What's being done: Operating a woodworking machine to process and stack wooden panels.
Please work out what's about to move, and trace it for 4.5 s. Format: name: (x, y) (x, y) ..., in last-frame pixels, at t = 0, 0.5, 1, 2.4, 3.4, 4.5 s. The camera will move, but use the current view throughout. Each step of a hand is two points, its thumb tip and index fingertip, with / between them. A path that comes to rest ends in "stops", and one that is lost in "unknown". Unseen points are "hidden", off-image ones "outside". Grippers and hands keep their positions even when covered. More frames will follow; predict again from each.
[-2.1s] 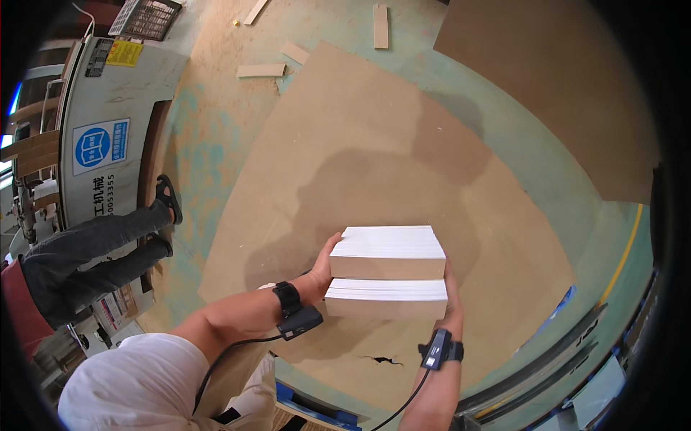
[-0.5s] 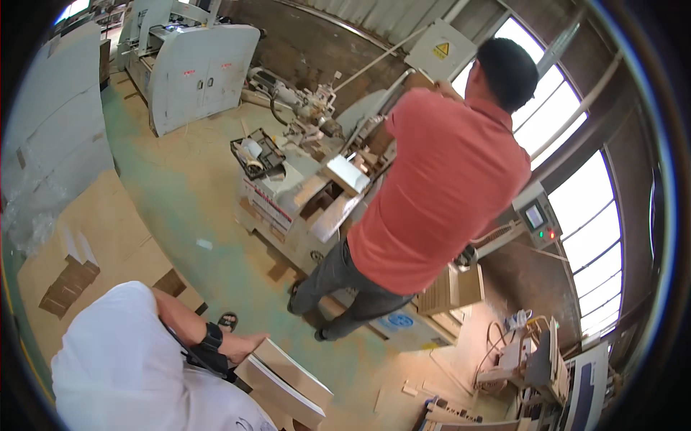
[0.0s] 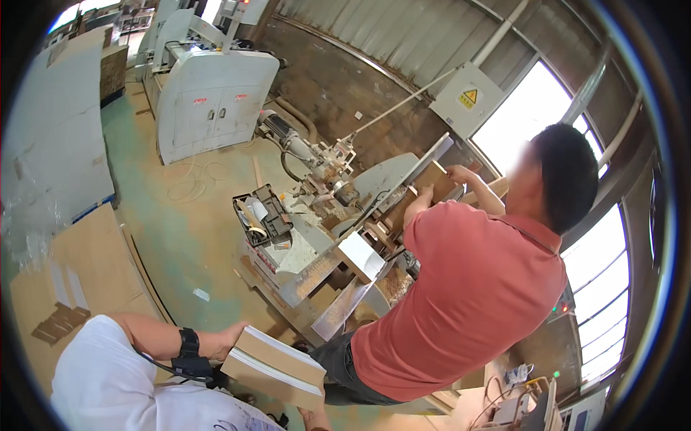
stack of white-edged wooden panels: (272, 378) (273, 368) (298, 337) (334, 290) (394, 254) (407, 179)
stack of white-edged wooden panels: (281, 354) (282, 346) (308, 318) (344, 280) stops
left hand: (253, 328)/(264, 344) (249, 316)/(260, 333) (289, 283)/(293, 303) (329, 263)/(313, 276) (383, 218)/(377, 215) (403, 159)/(406, 184)
right hand: (314, 380)/(303, 374) (325, 360)/(304, 355) (333, 340)/(324, 335) (366, 305)/(351, 311) (406, 287)/(397, 283) (378, 370)/(369, 366)

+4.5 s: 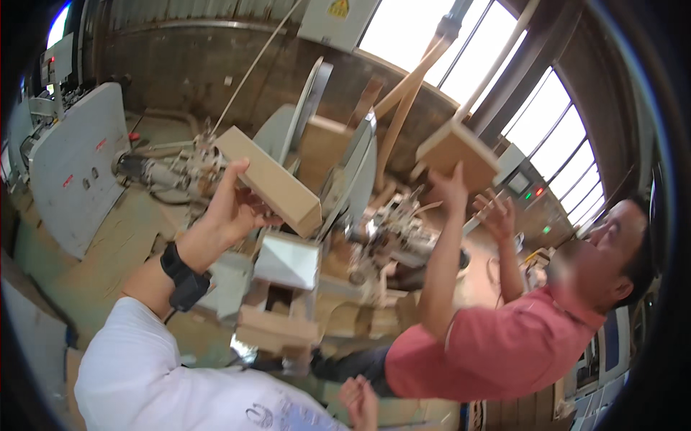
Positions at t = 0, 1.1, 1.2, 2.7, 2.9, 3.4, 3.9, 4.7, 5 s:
stack of white-edged wooden panels: (268, 180) (275, 349) (276, 347) (274, 340) (275, 341) (274, 342) (276, 344) (328, 368) (371, 372)
stack of white-edged wooden panels: (278, 328) (278, 328) (278, 328) (276, 322) (277, 323) (275, 324) (277, 325) (343, 351) (392, 361)
left hand: (244, 159)/(273, 182) (229, 338)/(236, 330) (229, 337)/(235, 330) (222, 306)/(231, 315) (232, 309)/(249, 320) (234, 306)/(251, 320) (235, 308)/(250, 323) (308, 317)/(317, 337) (367, 327)/(361, 340)
right hand: (368, 381)/(357, 380) (319, 353)/(317, 349) (319, 352)/(317, 349) (329, 331)/(311, 331) (324, 328)/(302, 329) (320, 326)/(296, 332) (321, 328)/(297, 329) (374, 366)/(358, 362) (411, 381)/(395, 373)

